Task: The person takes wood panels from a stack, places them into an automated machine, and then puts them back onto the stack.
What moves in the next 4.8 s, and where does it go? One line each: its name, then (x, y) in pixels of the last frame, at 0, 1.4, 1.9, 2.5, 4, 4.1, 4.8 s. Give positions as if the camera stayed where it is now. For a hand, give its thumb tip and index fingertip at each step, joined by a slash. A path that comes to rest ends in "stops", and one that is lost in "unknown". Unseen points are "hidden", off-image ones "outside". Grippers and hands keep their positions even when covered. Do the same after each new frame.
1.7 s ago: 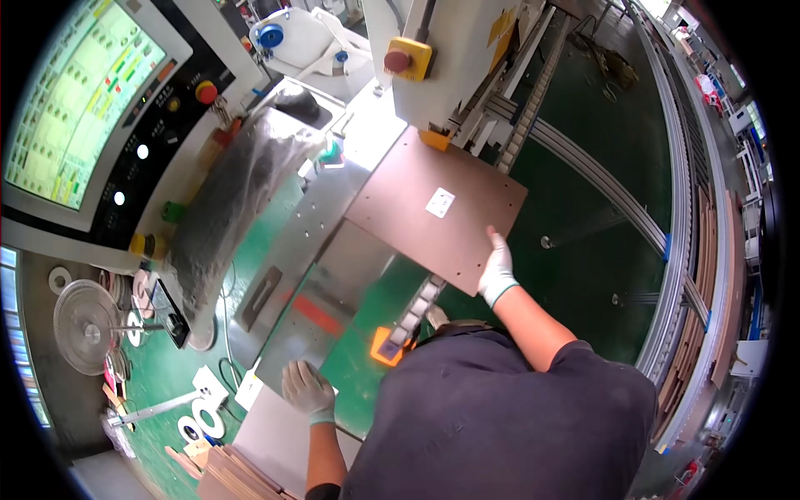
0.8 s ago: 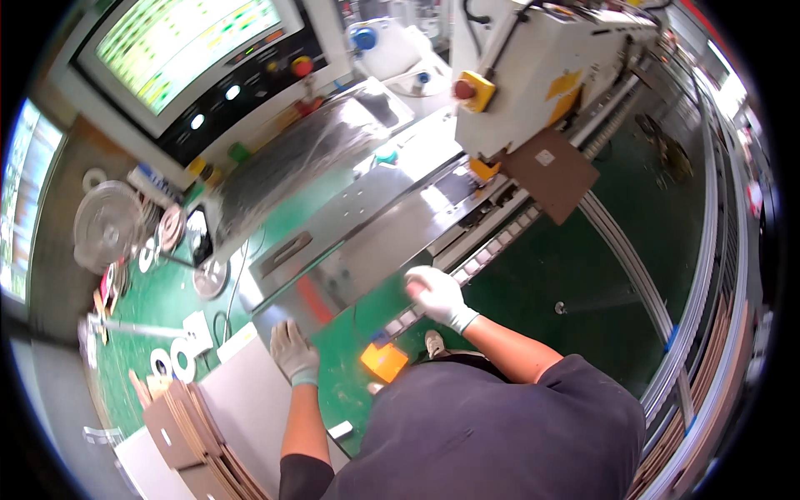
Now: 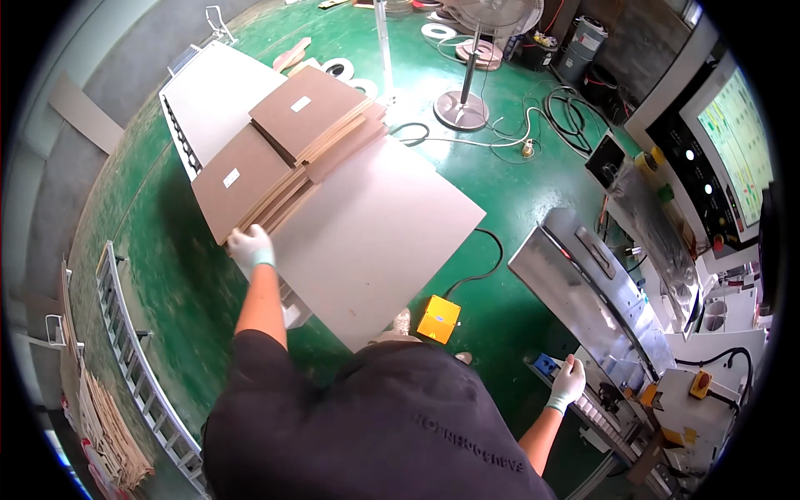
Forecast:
square brown wood panel: (238, 181) (454, 229) (580, 355) (636, 395) (645, 444) (645, 444) hidden
left hand: (254, 227)/(240, 230) (326, 281)/(341, 256) (484, 350)/(487, 340) (533, 349)/(504, 342) (458, 254)/(460, 241) (387, 226)/(382, 217) (242, 239)/(240, 244)
right hand: (573, 355)/(569, 364) (545, 313)/(530, 300) (561, 409)/(559, 403) (539, 367)/(527, 358) (558, 356)/(557, 363) (555, 349)/(553, 360) (565, 352)/(561, 362)

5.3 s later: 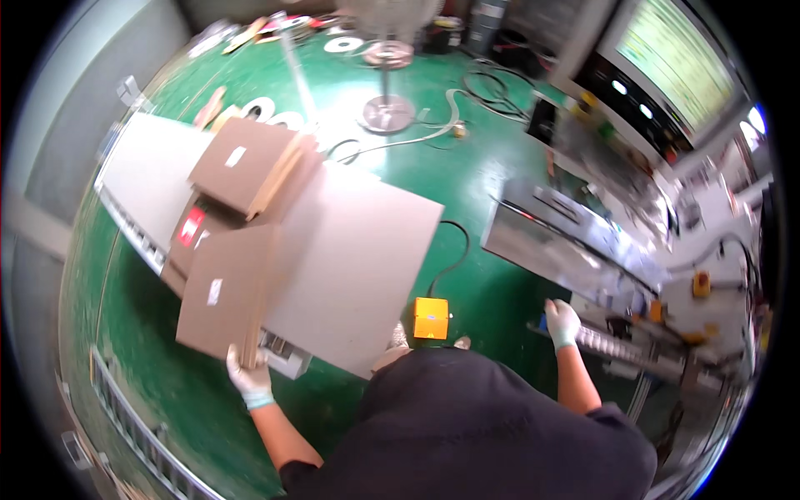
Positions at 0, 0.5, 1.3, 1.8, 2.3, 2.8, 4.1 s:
grooved brown wood panel: (226, 292) (434, 218) (591, 332) (607, 315) (634, 339) (665, 346) (665, 346)
left hand: (234, 350)/(246, 345) (405, 311)/(412, 298) (509, 255)/(512, 258) (491, 247)/(497, 232) (488, 249)/(495, 231) (497, 256)/(496, 239) (305, 177)/(313, 184)
right hand: (548, 301)/(550, 310) (453, 271)/(436, 265) (556, 376)/(553, 368) (583, 355)/(573, 345) (627, 383)/(621, 378) (626, 349)/(635, 353) (528, 306)/(530, 312)

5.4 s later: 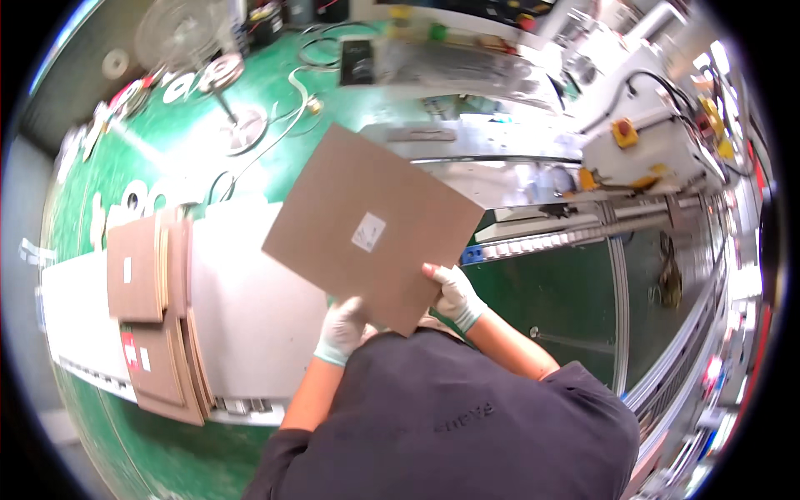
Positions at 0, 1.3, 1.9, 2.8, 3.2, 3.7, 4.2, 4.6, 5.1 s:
square brown wood panel: (371, 229) (570, 206) (591, 210) (633, 219) (633, 219) hidden hidden hidden hidden
square brown wood panel: (132, 269) (132, 269) (132, 269) (132, 269) (134, 270) (151, 294) (215, 284) (438, 237) (515, 235)
left hand: (349, 291)/(357, 276) (445, 202)/(438, 184) (448, 206)/(446, 188) (256, 304)/(255, 304) (157, 307)/(164, 312) (206, 317)/(213, 314) (248, 347)/(244, 329) (373, 294)/(376, 271) (429, 259)/(433, 255)
right hand: (428, 264)/(418, 255) (521, 265)/(513, 262) (600, 266)/(596, 257) (534, 228)/(542, 225) (530, 228)/(540, 227) (523, 232)/(533, 229) (483, 242)/(490, 235) (499, 275)/(484, 262) (500, 283)/(482, 277)

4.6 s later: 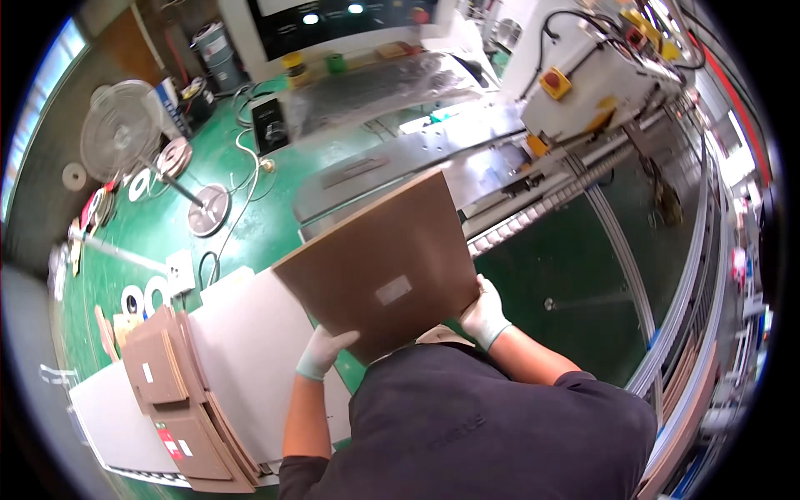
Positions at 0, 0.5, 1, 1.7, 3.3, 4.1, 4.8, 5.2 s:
square brown wood panel: (386, 272) (469, 240) (502, 199) (565, 163) (598, 161) hidden hidden hidden
small notched brown wood panel: (154, 369) (154, 369) (154, 369) hidden (153, 368) (154, 380) (399, 282) (497, 223)
left hand: (358, 337)/(356, 313) (403, 285)/(407, 279) (394, 253)/(385, 246) (395, 251)/(373, 213) (182, 387)/(192, 392) (190, 394)/(193, 396) (302, 246)/(323, 249) (377, 246)/(376, 229)
right hand: (479, 276)/(460, 269) (483, 283)/(464, 282) (458, 268)/(443, 279) (559, 213)/(551, 213) (459, 240)/(465, 243) (451, 238)/(457, 238) (447, 270)/(434, 271) (516, 261)/(501, 261)

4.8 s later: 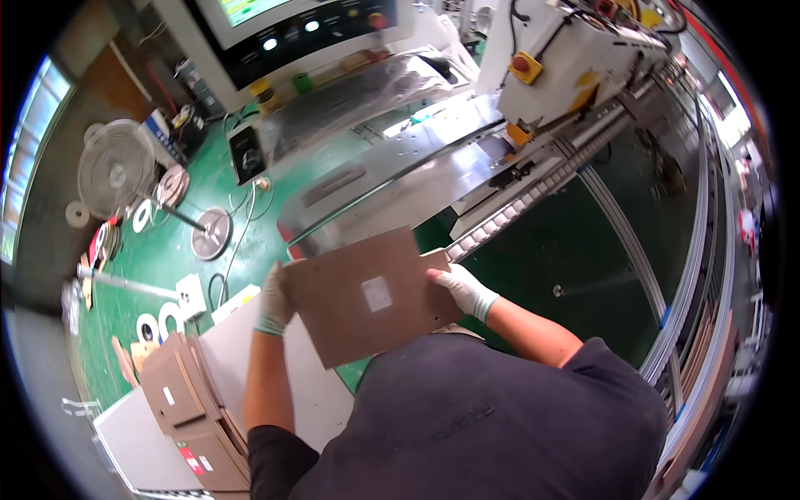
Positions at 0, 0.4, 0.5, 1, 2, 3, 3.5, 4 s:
small notched brown wood panel: (370, 295) (482, 216) (484, 205) (497, 171) (558, 141) hidden hidden hidden
small notched brown wood panel: (172, 391) (172, 391) (172, 391) (172, 391) (172, 391) (171, 392) (183, 384) (197, 373)
left hand: (286, 267)/(307, 268) (361, 257)/(358, 241) (354, 253)/(349, 237) (349, 257)/(342, 240) (364, 265)/(351, 252) (192, 393)/(199, 416) (217, 392)/(212, 416) (236, 412)/(231, 408)
right hand: (428, 275)/(419, 276) (505, 254)/(491, 255) (501, 246)/(491, 247) (529, 212)/(523, 218) (466, 226)/(470, 216) (418, 256)/(426, 256) (416, 256)/(422, 254) (413, 262)/(416, 261)

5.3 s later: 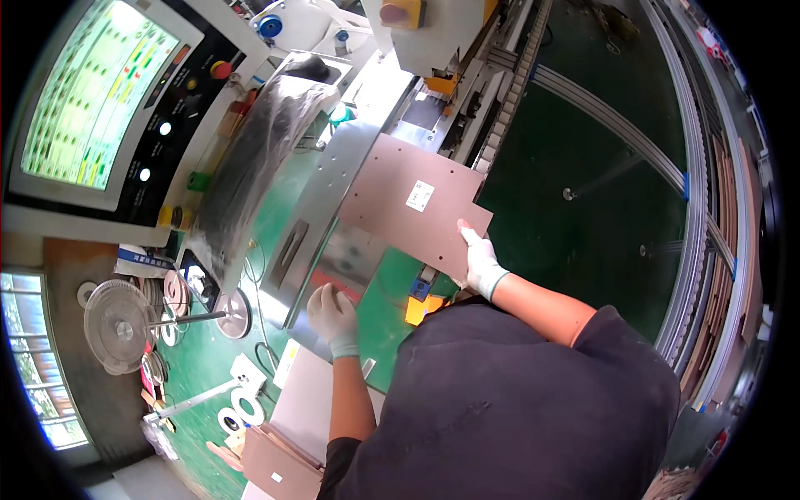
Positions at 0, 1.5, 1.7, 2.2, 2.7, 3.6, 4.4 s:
brown wood panel with red sticker: outside outside outside outside (353, 499) (378, 302) (421, 189)
left hand: (340, 295)/(331, 287) (349, 386)/(330, 386) (352, 480)/(354, 489) outside (377, 491)/(380, 486) (348, 351)/(342, 332) (356, 298)/(350, 288)
right hand: (464, 221)/(459, 224) (423, 247)/(430, 242) (419, 237)/(429, 233) (416, 228)/(423, 223) (407, 241)/(417, 233) (437, 306)/(424, 294) (450, 210)/(451, 209)

